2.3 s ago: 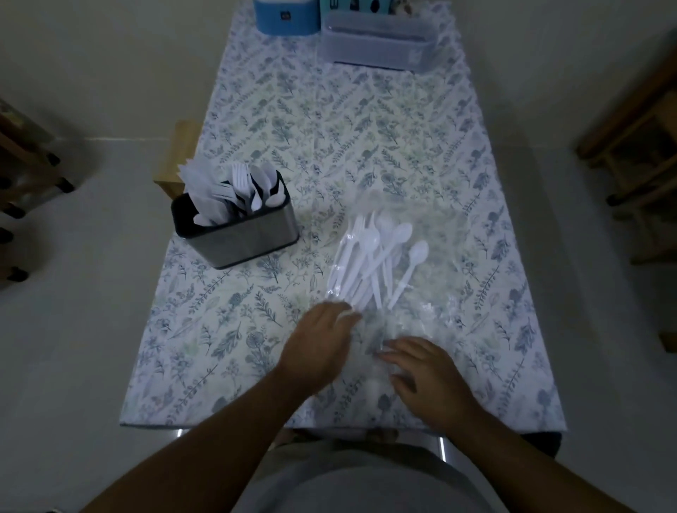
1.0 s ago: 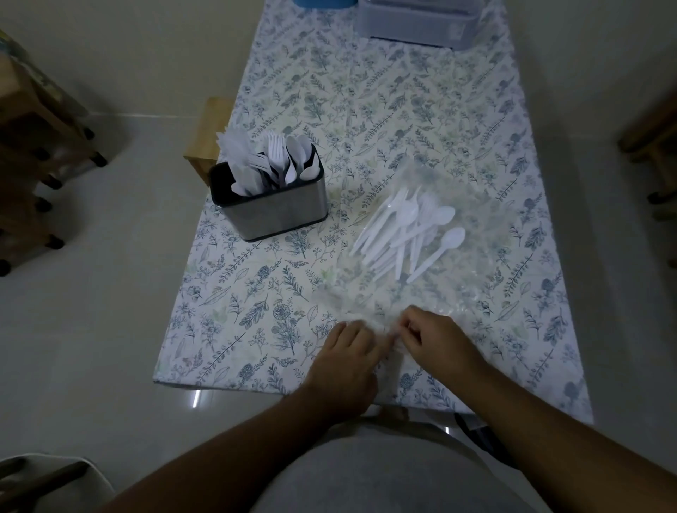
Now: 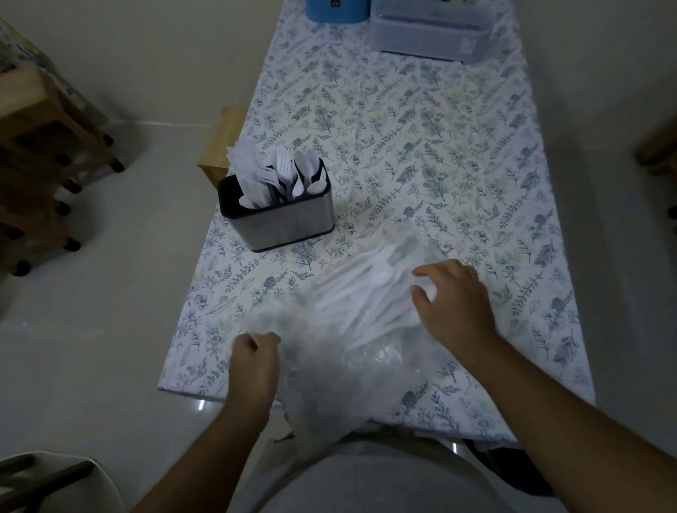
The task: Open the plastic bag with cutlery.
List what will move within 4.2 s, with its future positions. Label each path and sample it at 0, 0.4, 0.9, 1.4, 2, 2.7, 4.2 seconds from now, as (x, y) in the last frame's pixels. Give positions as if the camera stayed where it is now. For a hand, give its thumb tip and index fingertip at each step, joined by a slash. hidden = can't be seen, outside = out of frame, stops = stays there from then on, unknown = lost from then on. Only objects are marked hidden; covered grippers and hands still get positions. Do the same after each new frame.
clear plastic bag: (354, 328) (359, 324) (383, 309) (405, 304) (404, 309) (408, 294) (407, 302)
bunch of mixed white plastic cutlery: (368, 294) (371, 295) (372, 286) (367, 301) (366, 303) (359, 296) (354, 313)
left hand: (274, 340)/(273, 344) (346, 330)/(331, 294) (360, 328)/(334, 289) (357, 341)/(328, 299) (350, 347)/(326, 302) (345, 333)/(323, 293) (353, 340)/(340, 291)
right hand: (417, 287)/(419, 274) (419, 282)/(422, 267) (418, 250)/(408, 241) (437, 254)/(422, 238) (412, 299)/(409, 276) (397, 272)/(384, 268) (371, 317)/(362, 327)

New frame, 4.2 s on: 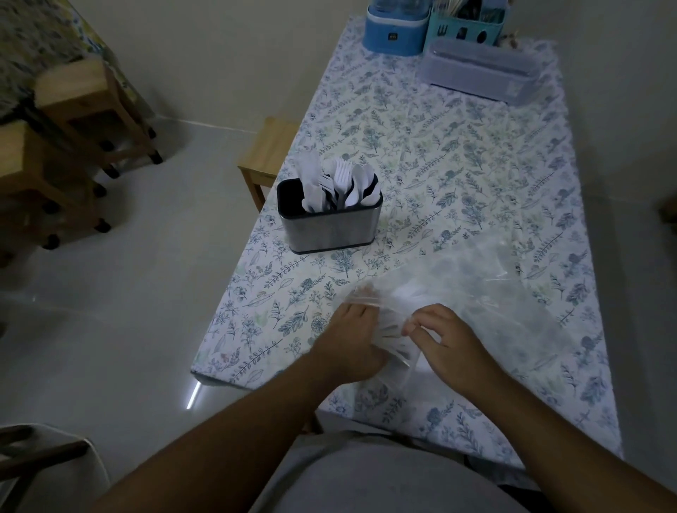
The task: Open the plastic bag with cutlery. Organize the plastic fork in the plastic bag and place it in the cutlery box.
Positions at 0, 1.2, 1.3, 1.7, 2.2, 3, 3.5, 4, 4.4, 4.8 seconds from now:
clear plastic bag: (450, 317) (458, 313) (461, 311) (464, 313) (447, 295) (437, 307) stops
bunch of mixed white plastic cutlery: (394, 323) (404, 328) (402, 327) (365, 334) (360, 308) (403, 308) (401, 314) (401, 304) (406, 308) (409, 304)
white plastic fork: hidden hidden hidden hidden hidden (392, 289) (384, 289) (377, 281) stops
left hand: (387, 348)/(377, 301) (405, 343)/(386, 326) (393, 343)/(382, 325) (343, 357)/(340, 343) (341, 339)/(337, 329) (384, 313)/(369, 312) (358, 316)/(353, 320) (390, 342)/(374, 347) (393, 346)/(378, 348) (388, 322)/(379, 325)
right hand: (410, 328)/(401, 337) (429, 314)/(416, 318) (431, 315)/(417, 307) (408, 308)/(407, 291) (384, 355)/(382, 310) (416, 339)/(432, 341) (433, 352)/(452, 363) (397, 338)/(415, 357) (420, 335)/(440, 359) (403, 341)/(391, 323)

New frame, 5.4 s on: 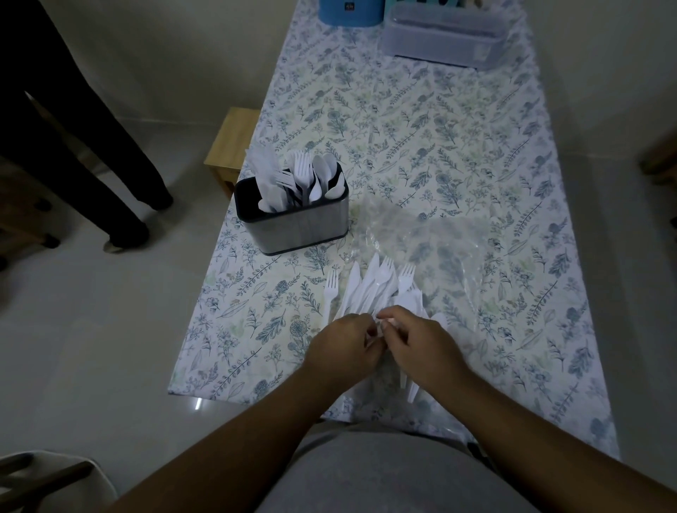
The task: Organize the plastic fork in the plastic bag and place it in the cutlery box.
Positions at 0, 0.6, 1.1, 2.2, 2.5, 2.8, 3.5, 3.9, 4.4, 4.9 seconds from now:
bunch of mixed white plastic cutlery: (383, 301) (387, 305) (388, 308) (382, 327) stops
bundle of white plastic knives: hidden hidden hidden (395, 302) (395, 303) (400, 307) (430, 317) (429, 325) (424, 327) (436, 320)
left hand: (382, 333)/(373, 336) (385, 311)/(346, 298) (373, 324)/(350, 311) (398, 310)/(376, 317) (384, 304)/(372, 315) (360, 285)/(358, 305) (359, 326)/(346, 323) (367, 337)/(348, 326) (363, 331)/(345, 337) (381, 324)/(372, 327)
right hand: (384, 321)/(373, 317) (399, 312)/(393, 323) (400, 313)/(393, 312) (382, 291)/(372, 296) (381, 292)/(374, 296) (390, 299)/(382, 291) (410, 289)/(401, 304) (411, 301)/(396, 310) (399, 306)/(389, 311) (420, 293)/(414, 301)

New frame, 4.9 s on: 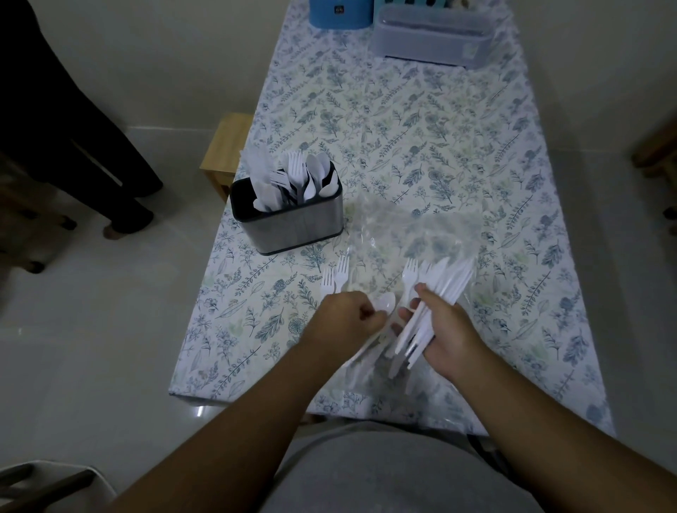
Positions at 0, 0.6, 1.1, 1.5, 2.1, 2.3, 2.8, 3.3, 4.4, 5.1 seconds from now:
bundle of white plastic knives: (432, 312) (445, 323) (436, 317) (439, 324) (441, 321) (439, 322) (461, 325) (467, 328) (449, 325) (413, 288)
left hand: (378, 318)/(369, 321) (358, 327)/(358, 324) (365, 318)/(359, 310) (369, 330)/(366, 317) (374, 332)/(368, 344) (381, 323)/(378, 336) (376, 344)/(368, 338) (365, 328)/(369, 338) (373, 315)/(367, 320) (378, 322)/(374, 337)
right hand: (415, 286)/(409, 295) (424, 301)/(420, 306) (411, 304)/(410, 312) (416, 307)/(413, 308) (416, 308)/(412, 311) (414, 301)/(408, 310) (448, 312)/(444, 317) (448, 314)/(448, 319) (424, 312)/(427, 310) (386, 276)/(384, 286)

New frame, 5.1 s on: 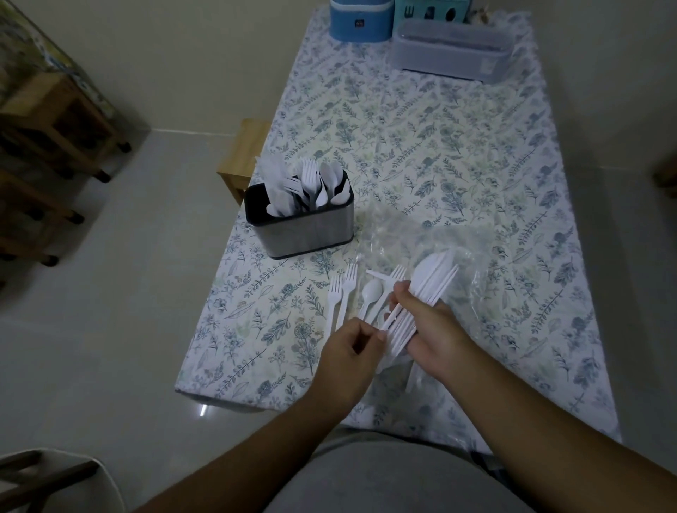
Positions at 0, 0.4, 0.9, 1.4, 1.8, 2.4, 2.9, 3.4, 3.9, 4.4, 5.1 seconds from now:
bundle of white plastic knives: (420, 299) (392, 268) (366, 271) (288, 230) (217, 141) (243, 184) (249, 197) stops
left hand: (384, 331)/(379, 346) (345, 283)/(383, 279) (367, 291)/(377, 303) (289, 246)/(299, 242) (219, 161)/(225, 168) (241, 198)/(248, 187) (294, 275)/(289, 277) (347, 319)/(343, 322) (348, 308)/(343, 295) (379, 305)/(380, 303) (396, 334)/(397, 328)
right hand: (394, 286)/(391, 295) (359, 279)/(360, 281) (384, 270)/(367, 287) (303, 240)/(290, 252) (226, 158)/(220, 156) (249, 194)/(258, 177) (325, 239)/(320, 234) (368, 308)/(369, 302) (409, 312)/(396, 307) (425, 319)/(409, 320) (408, 324)/(403, 308)

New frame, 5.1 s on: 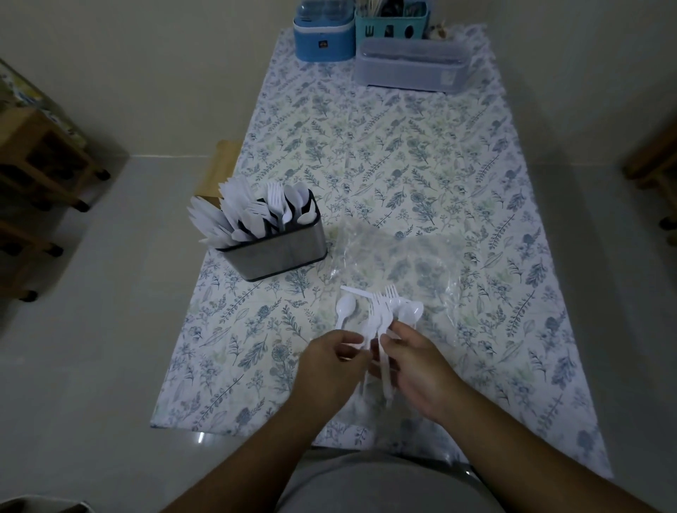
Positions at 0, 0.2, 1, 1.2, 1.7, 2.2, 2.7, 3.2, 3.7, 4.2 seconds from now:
stack of white plastic forks: (384, 341) (399, 337) (424, 330) (404, 323) (444, 341) (434, 331) (435, 347) (442, 352) (419, 356) (429, 356)
left hand: (369, 351)/(370, 344) (378, 333)/(386, 332) (379, 297)/(368, 302) (396, 312)/(387, 315) (417, 339)/(406, 332) (409, 313)/(404, 304) (410, 337)/(403, 340) (408, 356)/(400, 344) (389, 350)/(390, 341) (385, 337)/(384, 327)
right hand: (382, 339)/(376, 323) (399, 338)/(392, 319) (415, 326)/(404, 310) (403, 319)/(390, 300) (441, 343)/(432, 323) (426, 331)/(421, 303) (430, 351)/(421, 328) (437, 350)/(430, 334) (409, 356)/(405, 336) (420, 357)/(422, 336)

